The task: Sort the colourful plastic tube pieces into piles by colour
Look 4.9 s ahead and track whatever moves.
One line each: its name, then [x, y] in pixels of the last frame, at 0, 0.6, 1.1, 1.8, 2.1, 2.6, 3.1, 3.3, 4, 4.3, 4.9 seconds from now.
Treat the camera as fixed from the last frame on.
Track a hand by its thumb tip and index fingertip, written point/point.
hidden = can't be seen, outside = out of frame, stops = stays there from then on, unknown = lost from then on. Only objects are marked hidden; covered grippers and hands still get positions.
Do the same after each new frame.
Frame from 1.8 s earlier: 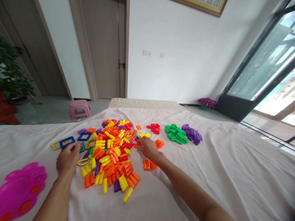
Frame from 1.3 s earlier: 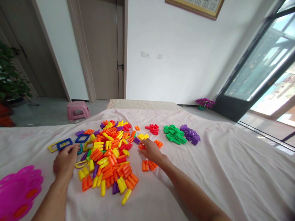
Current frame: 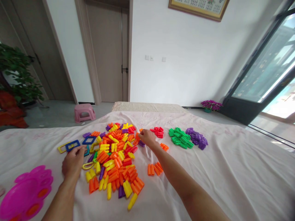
orange tube piece: hidden [136, 143] [136, 143] [134, 142] [134, 141] [161, 135] [162, 144] [162, 144] [162, 144] hidden hidden
orange tube piece: hidden hidden hidden hidden hidden hidden [126, 146] [126, 146] [124, 144] [147, 137] [154, 143]
right hand: [140, 135]/[141, 136] [173, 140]/[170, 140] [171, 144]/[167, 142] [136, 143]/[134, 144] [137, 144]/[135, 144] [162, 136]/[159, 135] [167, 141]/[159, 140] [150, 142]/[144, 141] [123, 147]/[121, 142] [149, 137]/[145, 133] [156, 139]/[153, 137]

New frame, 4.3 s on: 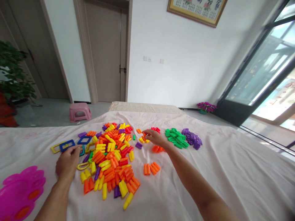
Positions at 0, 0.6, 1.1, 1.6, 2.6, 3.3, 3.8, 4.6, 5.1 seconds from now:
orange tube piece: [144, 137] [150, 143] [151, 141] hidden hidden [154, 143] stops
orange tube piece: hidden hidden hidden hidden [137, 134] [162, 142] stops
orange tube piece: hidden hidden hidden hidden hidden [130, 136] [130, 136] [126, 134] [162, 138]
right hand: [145, 137]/[141, 134] [153, 139]/[149, 138] [151, 144]/[149, 141] unknown

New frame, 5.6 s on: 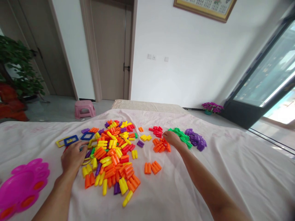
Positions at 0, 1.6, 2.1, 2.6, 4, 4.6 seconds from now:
red tube piece: [130, 128] [139, 129] hidden hidden [154, 125] [154, 125]
right hand: [165, 135]/[164, 139] [143, 127]/[142, 124] unknown

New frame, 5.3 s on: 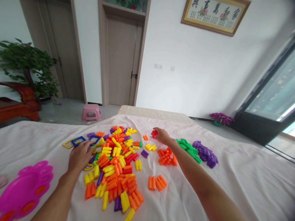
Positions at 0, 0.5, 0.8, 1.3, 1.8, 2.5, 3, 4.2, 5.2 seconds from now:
red tube piece: [129, 159] [129, 159] [132, 157] [140, 147] [161, 137] [160, 137] [160, 137] hidden hidden
red tube piece: [127, 169] [127, 169] [127, 169] [127, 169] [127, 169] [127, 169] [127, 169] [160, 135] [161, 136]
red tube piece: hidden hidden hidden hidden hidden hidden hidden [127, 170] [134, 156]
right hand: [156, 136]/[153, 129] [156, 140]/[152, 138] [137, 158]/[134, 155] [144, 150]/[143, 147] [163, 138]/[163, 137] [140, 149]/[139, 148] [128, 156]/[129, 154] [163, 134]/[161, 132] [137, 156]/[136, 156]

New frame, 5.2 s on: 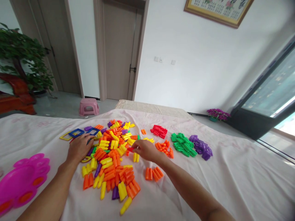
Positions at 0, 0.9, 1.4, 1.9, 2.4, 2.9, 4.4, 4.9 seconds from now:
red tube piece: [131, 149] [157, 129] stops
orange tube piece: [130, 145] [130, 145] [130, 145] [132, 148] [162, 160] [165, 171] [162, 171] [162, 171]
orange tube piece: [129, 174] [129, 174] [129, 174] [129, 174] [129, 174] [129, 174] [157, 149] [158, 149]
right hand: [135, 149]/[134, 149] [160, 129]/[158, 129] [135, 150]/[134, 147] [134, 149]/[132, 147] [163, 160]/[162, 161] [165, 169]/[163, 173] [157, 144]/[157, 144] [136, 180]/[133, 175]

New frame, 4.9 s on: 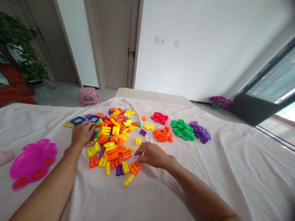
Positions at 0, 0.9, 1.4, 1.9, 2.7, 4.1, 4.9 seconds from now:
orange tube piece: [135, 168] [153, 150] hidden hidden [153, 150] hidden hidden
orange tube piece: [126, 154] [126, 154] [126, 154] [129, 150] [157, 146] [156, 146] hidden
orange tube piece: hidden hidden [121, 150] [121, 150] [121, 150] [122, 150] [130, 142]
right hand: [138, 160]/[135, 156] [157, 145]/[158, 147] [133, 152]/[131, 149] [133, 148]/[132, 147] [161, 141]/[158, 142] [127, 150]/[127, 148] [135, 141]/[134, 139]

